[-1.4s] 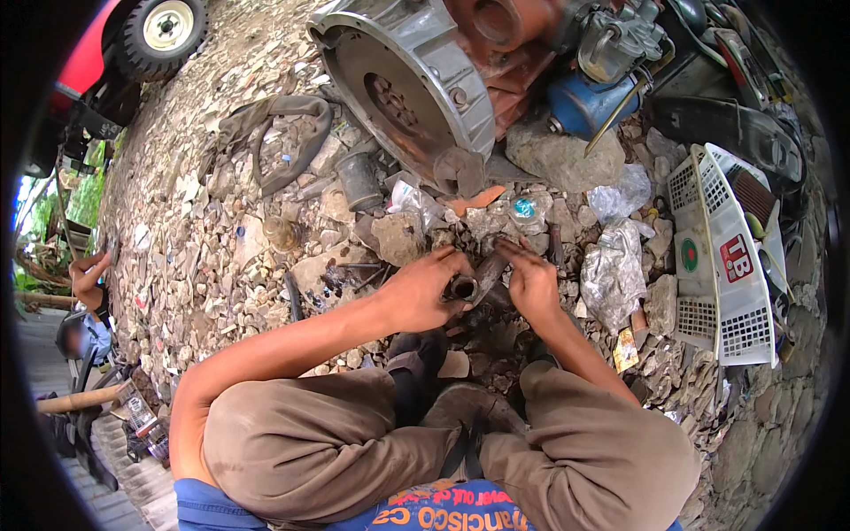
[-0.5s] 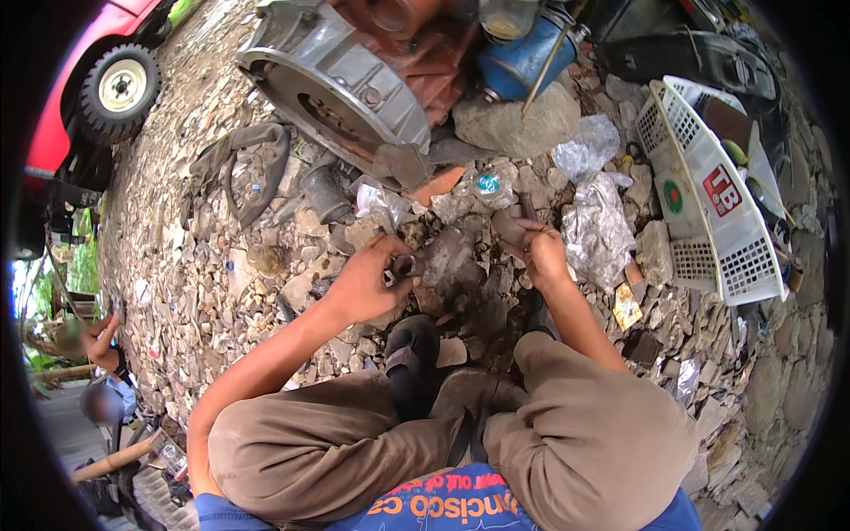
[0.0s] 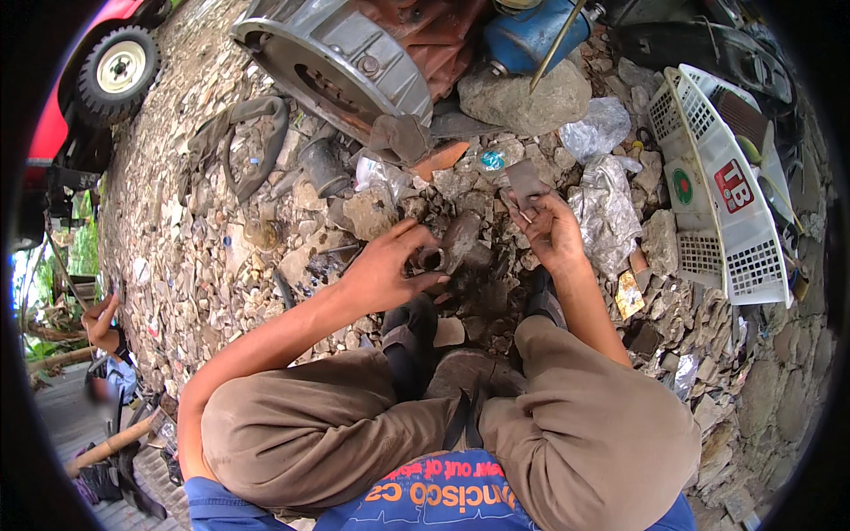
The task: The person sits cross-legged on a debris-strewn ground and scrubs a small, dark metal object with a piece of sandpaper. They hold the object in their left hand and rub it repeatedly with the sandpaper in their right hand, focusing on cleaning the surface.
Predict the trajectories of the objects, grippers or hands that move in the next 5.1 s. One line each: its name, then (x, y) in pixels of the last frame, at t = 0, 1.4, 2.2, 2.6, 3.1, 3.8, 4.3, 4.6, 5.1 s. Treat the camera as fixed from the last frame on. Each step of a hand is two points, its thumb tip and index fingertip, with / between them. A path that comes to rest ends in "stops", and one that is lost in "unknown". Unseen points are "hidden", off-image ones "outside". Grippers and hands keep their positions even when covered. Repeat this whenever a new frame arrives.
rusty dark metal pipe housing: (458, 247) (457, 251) (460, 279) (448, 252) (437, 261) (426, 271) (422, 258) (421, 257) (422, 265)
piece of sandpaper: (526, 183) (538, 197) (523, 194) (513, 200) (501, 200) (441, 233) hidden hidden hidden
left hand: (440, 280)/(436, 244) (443, 281)/(433, 246) (417, 318)/(451, 306) (397, 280)/(427, 275) (414, 289)/(414, 247) (399, 276)/(397, 276) stops
right hand: (536, 199)/(530, 187) (543, 189)/(540, 186) (524, 193)/(523, 199) (510, 201)/(511, 204) (491, 207)/(495, 211) (452, 251)/(437, 225) (413, 333)/(422, 255) (417, 341)/(426, 261) (418, 327)/(429, 244)

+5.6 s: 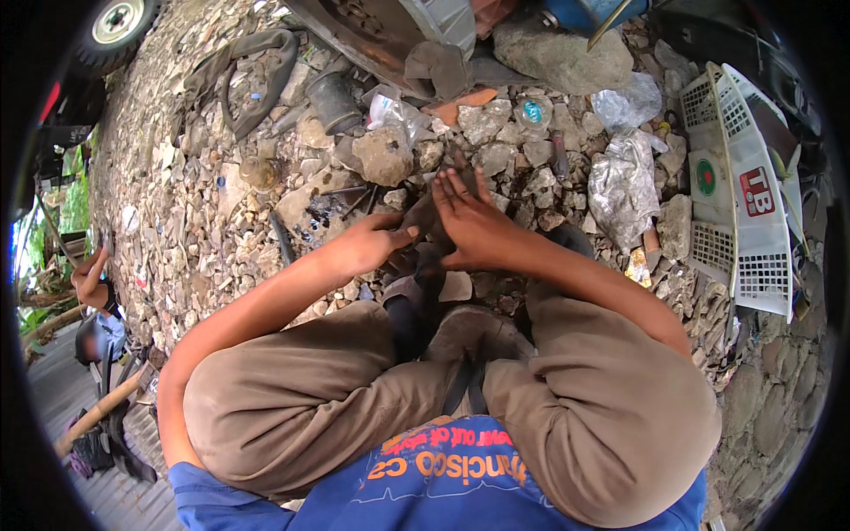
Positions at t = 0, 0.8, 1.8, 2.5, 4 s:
right hand: (427, 282)/(437, 185) (435, 281)/(442, 186) (445, 283)/(422, 194) (453, 268)/(422, 192) (435, 247)/(428, 192)

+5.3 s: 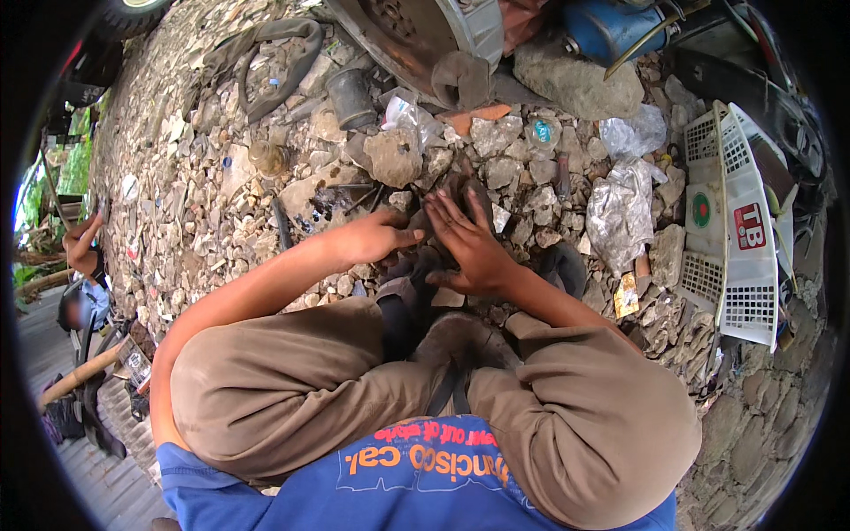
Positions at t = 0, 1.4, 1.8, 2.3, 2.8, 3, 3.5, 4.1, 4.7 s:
rusty dark metal pipe housing: (441, 210) (441, 216) (438, 218) (439, 217) (461, 219) (465, 219) (450, 218) (442, 220) (442, 220)
piece of sandpaper: hidden hidden hidden hidden (500, 177) (514, 192) (497, 204) (482, 204) (499, 206)
left hand: (428, 235)/(411, 228) (422, 233)/(411, 231) (427, 237)/(409, 228) (420, 236)/(407, 229) (419, 241)/(417, 202) (430, 268)/(446, 237) (420, 228)/(414, 192) (410, 184)/(404, 171) (412, 186)/(416, 190)
right hand: (432, 263)/(438, 196) (438, 251)/(448, 200) (434, 262)/(438, 209) (429, 261)/(431, 213) (498, 195)/(494, 185) (502, 194)/(503, 186) (487, 210)/(489, 200) (480, 210)/(481, 202) (487, 209)/(493, 200)

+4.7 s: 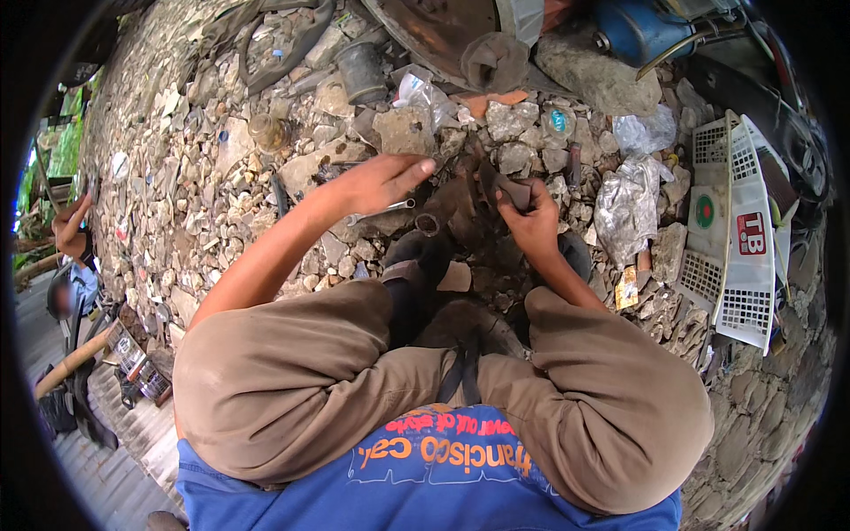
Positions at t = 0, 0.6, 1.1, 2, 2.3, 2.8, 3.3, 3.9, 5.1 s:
piece of sandpaper: (513, 192) (473, 174) (468, 170) hidden hidden hidden hidden hidden hidden
left hand: (428, 166)/(429, 170) (454, 239)/(428, 198) (444, 233)/(424, 197) (441, 233)/(423, 185) (440, 232)/(426, 187) (439, 229)/(425, 188) (440, 232)/(427, 193) (434, 231)/(428, 188) (442, 234)/(429, 195)
right hand: (501, 194)/(507, 185) (481, 195)/(468, 173) (472, 212)/(456, 187) (466, 220)/(453, 205) (467, 227)/(451, 213) (473, 229)/(452, 215) (470, 223)/(452, 205) (475, 209)/(459, 188) (469, 224)/(455, 206)

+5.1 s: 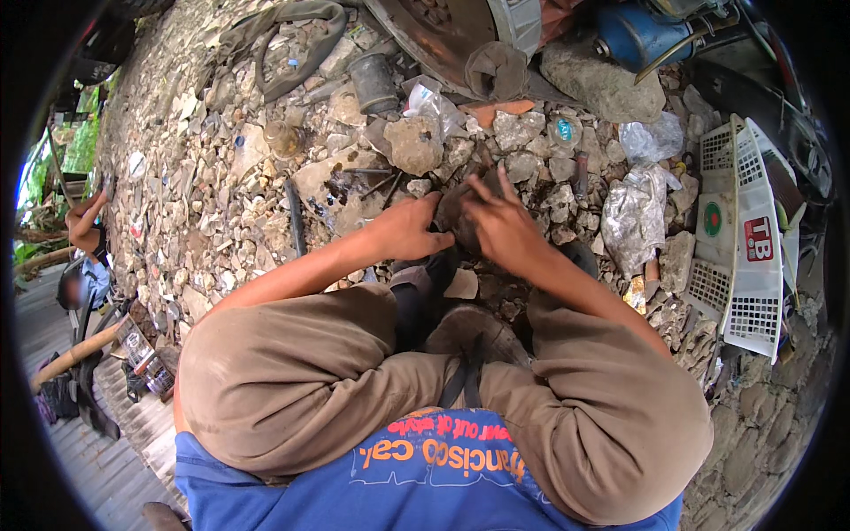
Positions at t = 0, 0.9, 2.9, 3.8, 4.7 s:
left hand: (449, 239)/(437, 202) (449, 240)/(423, 224) stops
right hand: (475, 230)/(461, 211) (481, 206)/(445, 191) (469, 216)/(460, 196) (462, 208)/(449, 193) (454, 196)/(449, 187)

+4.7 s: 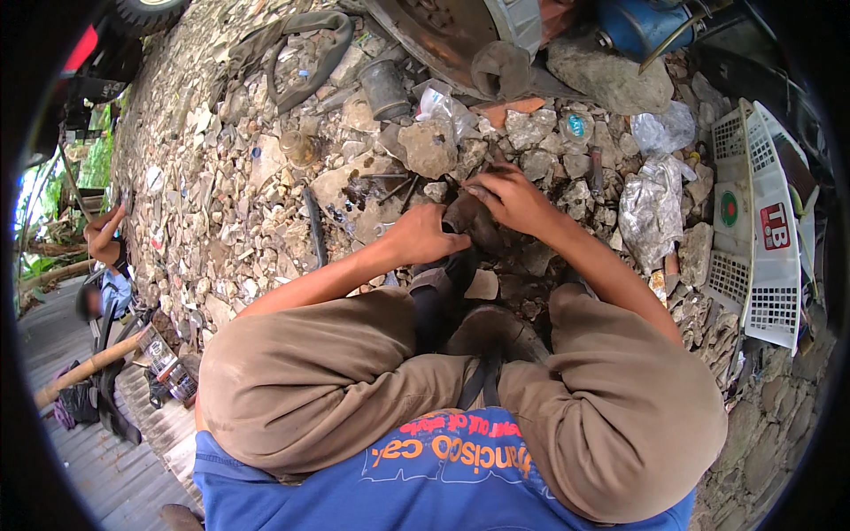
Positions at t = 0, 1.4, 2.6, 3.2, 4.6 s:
left hand: (465, 241)/(443, 229) (466, 240)/(444, 226) (463, 239)/(438, 225) (464, 239)/(442, 226) (466, 238)/(433, 163)
right hand: (469, 198)/(463, 190) (462, 213)/(455, 194) (478, 218)/(461, 190) (471, 218)/(456, 196) (461, 209)/(455, 197)

